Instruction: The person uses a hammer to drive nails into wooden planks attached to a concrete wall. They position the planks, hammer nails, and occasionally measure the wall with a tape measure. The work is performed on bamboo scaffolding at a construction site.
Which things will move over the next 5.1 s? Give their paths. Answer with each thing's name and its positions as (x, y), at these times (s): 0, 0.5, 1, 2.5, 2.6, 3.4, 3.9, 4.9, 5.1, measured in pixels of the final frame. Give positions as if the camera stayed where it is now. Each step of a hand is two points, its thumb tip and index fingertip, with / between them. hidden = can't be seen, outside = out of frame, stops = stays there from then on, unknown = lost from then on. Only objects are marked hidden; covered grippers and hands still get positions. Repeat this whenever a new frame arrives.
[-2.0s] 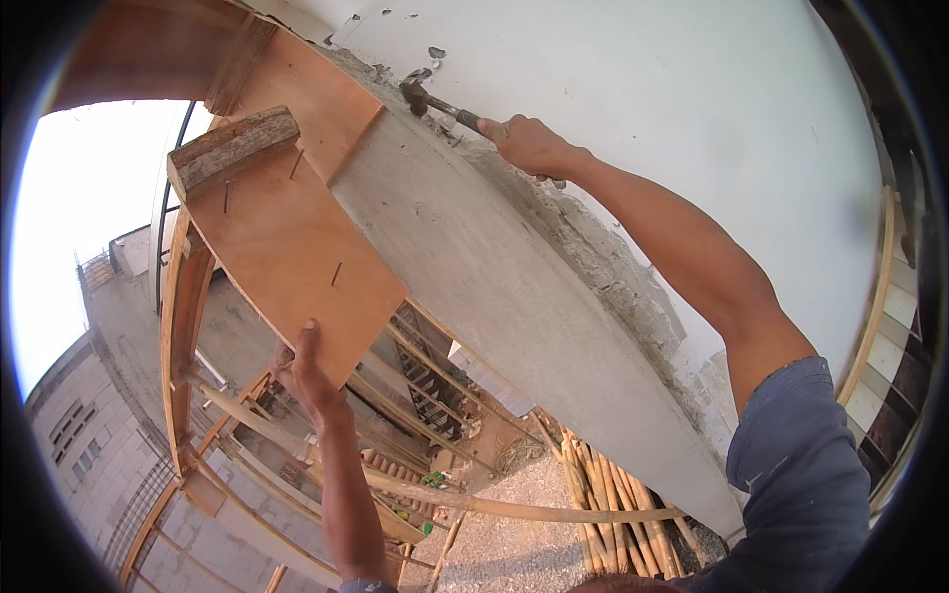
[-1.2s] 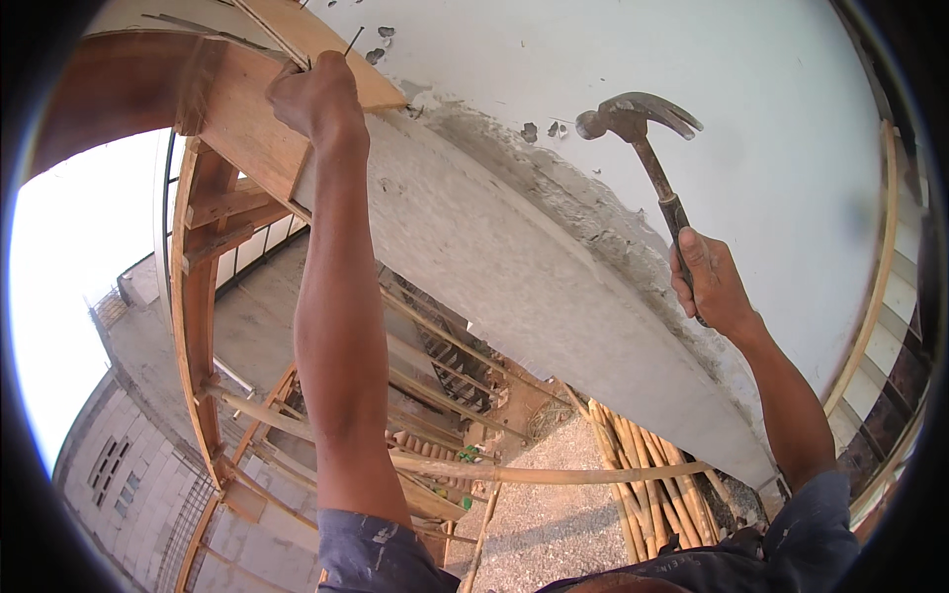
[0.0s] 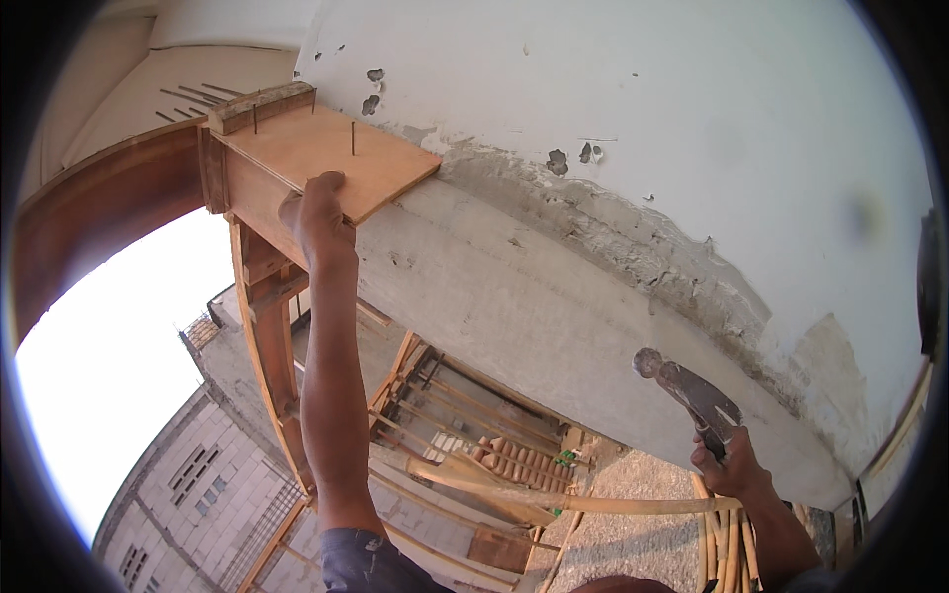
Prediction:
claw hammer with black grip: (703, 421) (502, 106) (486, 144) (478, 172) (478, 170) (476, 168) (463, 167) (477, 165) (472, 156)
plywood panel with batten and nails: (323, 148) (327, 150) (324, 146) (275, 299) (275, 299) (277, 289) stops
left hand: (335, 171)/(316, 178) (336, 168)/(314, 165) (335, 169)/(322, 163) (286, 344)/(273, 316) stops
right hand: (691, 451)/(696, 428) (515, 154)/(533, 189) (504, 170)/(531, 188) (492, 189)/(535, 186) (493, 186)/(537, 185) (492, 188)/(540, 196) (484, 190)/(529, 198) (483, 180)/(527, 188) (495, 182)/(542, 193)

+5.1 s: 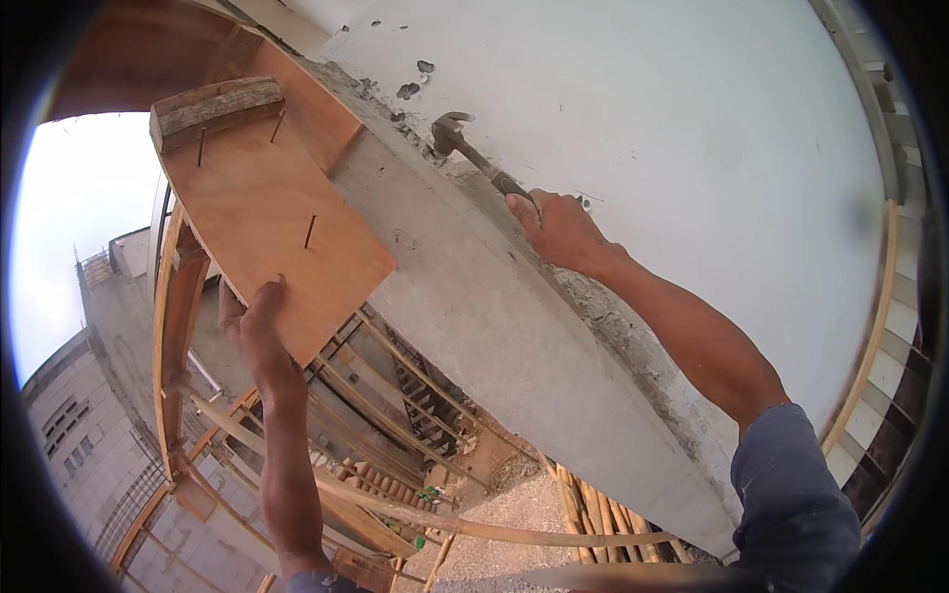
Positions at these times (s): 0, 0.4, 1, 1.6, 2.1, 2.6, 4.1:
claw hammer with black grip: (491, 172) (485, 162) (492, 182) (530, 101) (498, 189) (487, 184) (680, 474)
plywood panel with batten and nails: (273, 221) (273, 219) (274, 214) (273, 222) (274, 219) (272, 220) (367, 106)
left hand: (272, 282)/(255, 258) (274, 281)/(259, 256) (275, 274)/(256, 250) (269, 273)/(263, 255) (271, 277)/(260, 256) (269, 277)/(258, 256) (372, 115)/(355, 112)
right hand: (507, 201)/(534, 223) (502, 201)/(523, 221) (504, 202)/(536, 220) (506, 171)/(527, 198) (502, 188)/(528, 212) (498, 202)/(531, 227) (672, 491)/(663, 509)

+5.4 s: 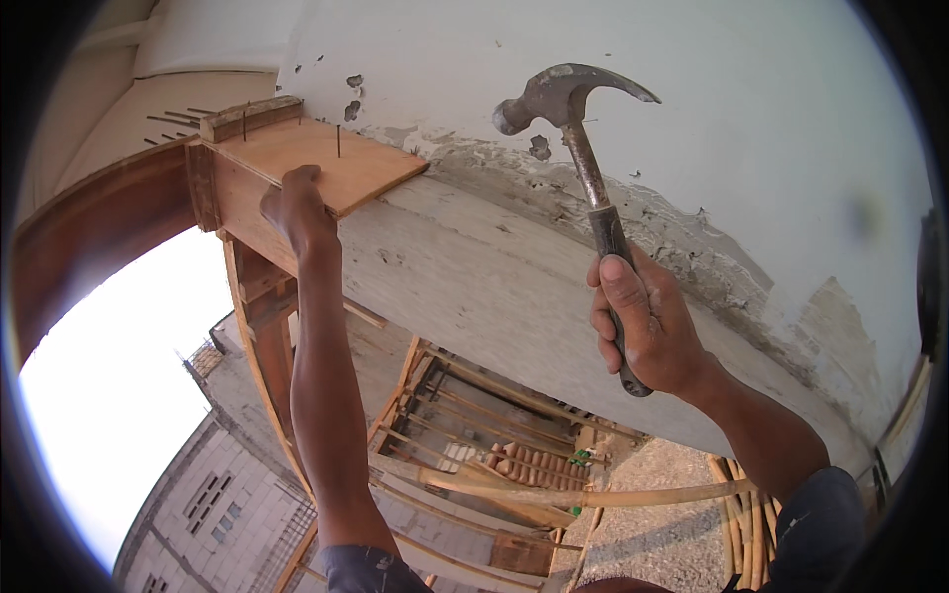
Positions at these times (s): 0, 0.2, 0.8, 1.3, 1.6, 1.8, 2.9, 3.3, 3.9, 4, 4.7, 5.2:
claw hammer with black grip: (599, 205) (483, 170) (429, 169) (419, 155) (528, 143) (526, 147) (441, 62) (389, 100) (345, 69) (343, 71) (326, 54) (389, 64)
right hand: (613, 269)/(599, 299) (476, 206)/(477, 248) (428, 192)/(438, 233) (431, 171)/(462, 208) (532, 170)/(558, 219) (544, 174)/(571, 214) (463, 102)/(463, 117) (422, 117)/(430, 139) (343, 126)/(355, 121) (339, 129)/(350, 127) (342, 106)/(371, 105) (416, 90)/(443, 110)

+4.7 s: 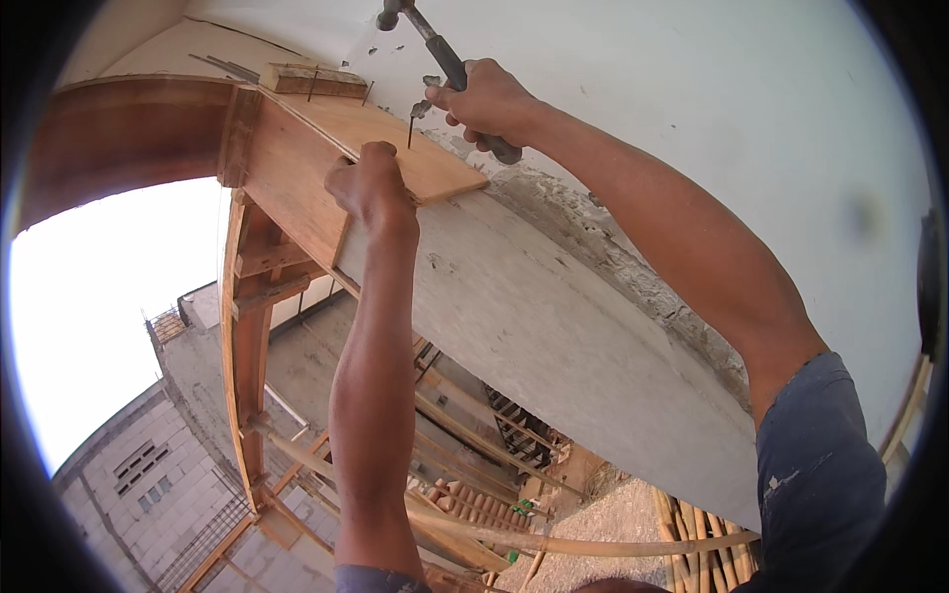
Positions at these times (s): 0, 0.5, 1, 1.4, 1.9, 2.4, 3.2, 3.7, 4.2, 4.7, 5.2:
claw hammer with black grip: (433, 42) (502, 74) (514, 79) (487, 97) (498, 52) (585, 52) (531, 179) (538, 183) (524, 181) (506, 88) (566, 92)
left hand: (384, 149)/(373, 159) (385, 147)/(372, 157) (388, 154)/(384, 162) (395, 149)/(391, 152) (397, 153)/(393, 155) (382, 147)/(375, 151) (384, 139)/(368, 154) (385, 149)/(362, 164) (384, 144)/(366, 154) (387, 146)/(378, 157) (389, 142)/(381, 150)
right hand: (431, 98)/(458, 108) (522, 107)/(536, 134) (527, 101)/(538, 135) (508, 107)/(528, 139) (519, 63)/(536, 97) (598, 77)/(621, 116) (544, 208)/(559, 232) (547, 207)/(567, 233) (540, 204)/(551, 221) (529, 123)/(535, 160) (539, 15)/(530, 53)

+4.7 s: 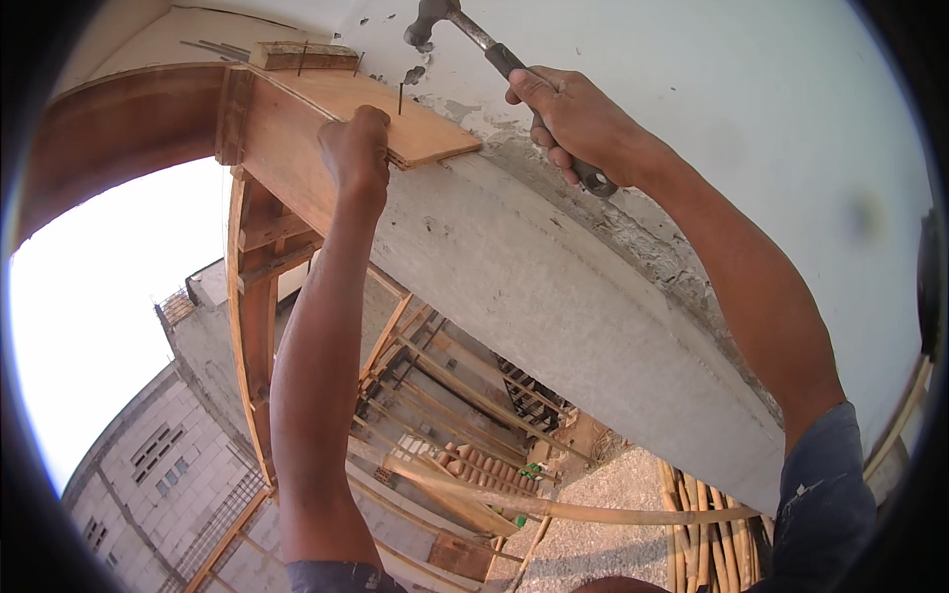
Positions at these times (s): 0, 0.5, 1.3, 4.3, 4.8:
claw hammer with black grip: (494, 52) (555, 54) (505, 110) hidden (409, 30)
plywood panel with batten and nails: (368, 105) (371, 106) (374, 105) hidden (359, 74)
left hand: (380, 114)/(372, 125) (381, 110)/(375, 118) (380, 112)/(370, 122) outside outside
right hand: (518, 85)/(526, 122) outside/(516, 17) (501, 186)/(529, 163) unknown

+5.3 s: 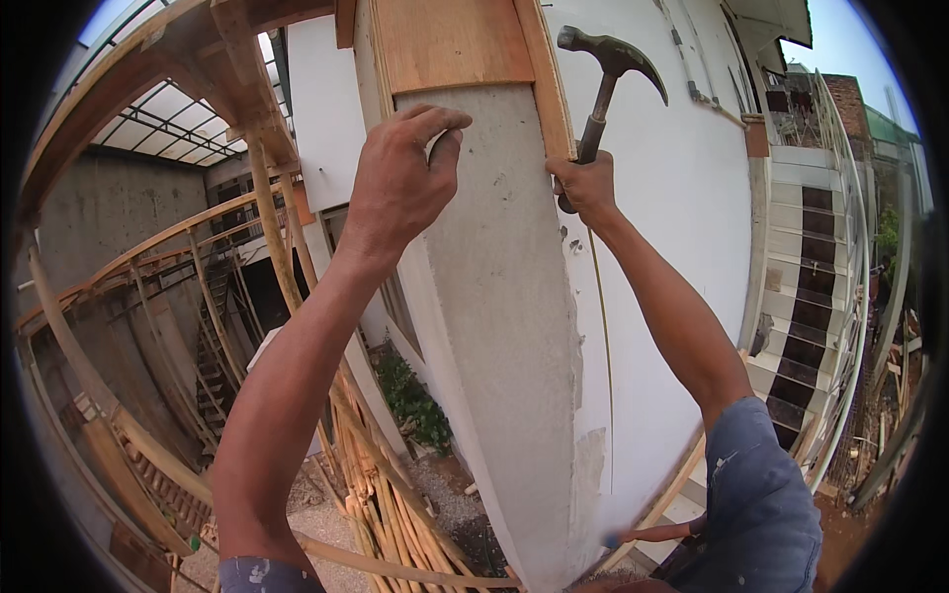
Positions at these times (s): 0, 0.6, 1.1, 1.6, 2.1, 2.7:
claw hammer with black grip: (596, 122) (560, 121) (609, 271) (595, 415) (583, 202) (579, 246)
plywood panel with batten and nails: (550, 82) (529, 62) (515, 75) (506, 74) (505, 69) (500, 63)
left hand: (450, 143)/(463, 120) (533, 74)/(503, 47) (520, 52)/(505, 47) (524, 46)/(501, 40) (520, 43)/(498, 36) (519, 33)/(497, 23)
right hand: (549, 163)/(558, 171) (540, 167)/(549, 172) (580, 300)/(572, 303) (591, 436)/(584, 423) (582, 226)/(564, 225) (577, 274)/(557, 279)

